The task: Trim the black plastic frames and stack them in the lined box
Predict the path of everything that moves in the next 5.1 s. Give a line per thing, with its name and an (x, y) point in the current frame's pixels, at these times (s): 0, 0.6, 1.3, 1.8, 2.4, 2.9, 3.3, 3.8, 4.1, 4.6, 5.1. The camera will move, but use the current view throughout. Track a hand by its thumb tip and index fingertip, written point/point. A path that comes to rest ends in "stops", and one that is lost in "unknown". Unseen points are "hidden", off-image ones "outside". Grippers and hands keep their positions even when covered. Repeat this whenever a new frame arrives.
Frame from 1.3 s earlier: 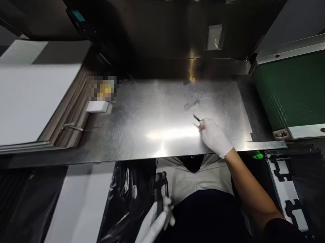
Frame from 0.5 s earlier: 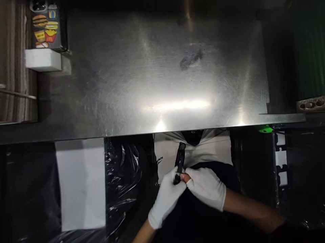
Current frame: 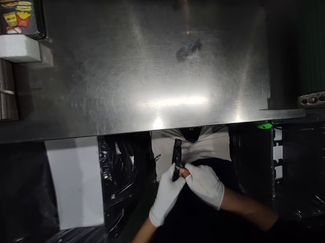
black plastic frame: (177, 159) (171, 162) (170, 164) (170, 164) (169, 165) (173, 167) (171, 167) (171, 167) (171, 166) (170, 166) (166, 170)
silver utility knife: (182, 169) (189, 174) (189, 176) (191, 173) (197, 167) (190, 179) (192, 177) (192, 174) (194, 172) (208, 152) (205, 153)
left hand: (187, 173)/(183, 176) (185, 176)/(179, 175) (187, 174)/(177, 183) unknown
right hand: (183, 169)/(186, 175) (190, 175)/(195, 180) (189, 175)/(194, 181) (190, 174)/(194, 181) (193, 169)/(199, 179) (190, 180)/(194, 182) (192, 179)/(197, 182) (192, 176)/(196, 181) (194, 174)/(199, 182) (205, 157)/(205, 164) (203, 159)/(203, 168)

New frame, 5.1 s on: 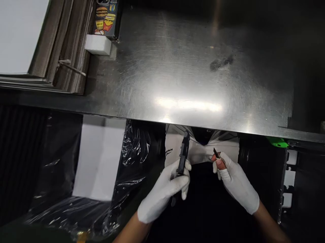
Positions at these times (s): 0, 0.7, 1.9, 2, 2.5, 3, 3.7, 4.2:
black plastic frame: (182, 161) (191, 162) (195, 89) (194, 89) (202, 87) (194, 85) (188, 112) (255, 162)
silver utility knife: (217, 155) (194, 172) (223, 99) (212, 106) (204, 107) (223, 94) (231, 98) (231, 98)
left hand: (190, 177)/(190, 171) (196, 177)/(192, 182) (194, 74)/(195, 97) (194, 75)/(194, 98) (203, 77)/(202, 101) (192, 70)/(186, 98) (170, 94)/(165, 127) (247, 156)/(242, 173)
right hand: (216, 159)/(213, 169) (194, 172)/(198, 183) (225, 107)/(220, 103) (216, 110)/(212, 103) (210, 110)/(207, 108) (228, 99)/(225, 100) (234, 97)/(215, 99) (283, 187)/(236, 159)

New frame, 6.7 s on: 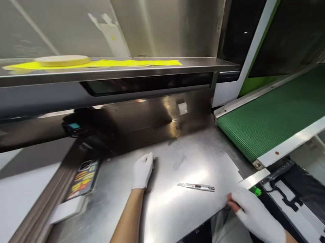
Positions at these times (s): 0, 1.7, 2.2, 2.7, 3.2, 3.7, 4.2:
silver utility knife: (197, 186) hidden (82, 193) (82, 191) (82, 191) (85, 190) (89, 188)
green air blow gun: (257, 192) hidden (195, 241) (179, 239) (218, 191) (253, 179) (252, 200)
left hand: (151, 154)/(153, 163) (80, 196)/(75, 196) (81, 193)/(80, 196) (80, 192)/(81, 196) (83, 188)/(81, 194) unknown

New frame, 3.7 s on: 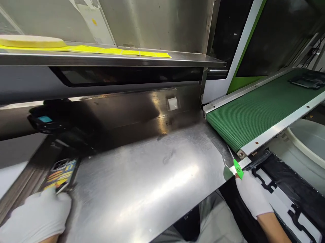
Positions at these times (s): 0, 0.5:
green air blow gun: (238, 169) (236, 187)
right hand: (237, 178)/(241, 180) (236, 195)/(238, 199)

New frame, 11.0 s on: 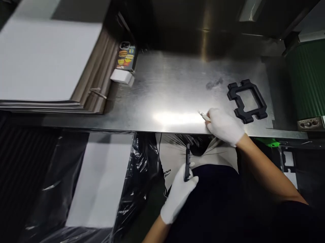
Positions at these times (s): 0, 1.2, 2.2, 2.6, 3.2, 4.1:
silver utility knife: (205, 117) (207, 166) (217, 148) (208, 154) (203, 178) (204, 179)
black plastic frame: (187, 163) (199, 161) (197, 162) (184, 159) (185, 172) (185, 172)
left hand: (198, 177)/(196, 167) (203, 176)/(204, 175) (196, 172)/(199, 174) (188, 163)/(189, 164) (199, 185)/(192, 189) (204, 182)/(192, 191)
right hand: (208, 121)/(208, 120) (201, 173)/(196, 174) (205, 160)/(203, 151) (194, 160)/(195, 161) (204, 185)/(208, 192) (204, 184)/(207, 190)

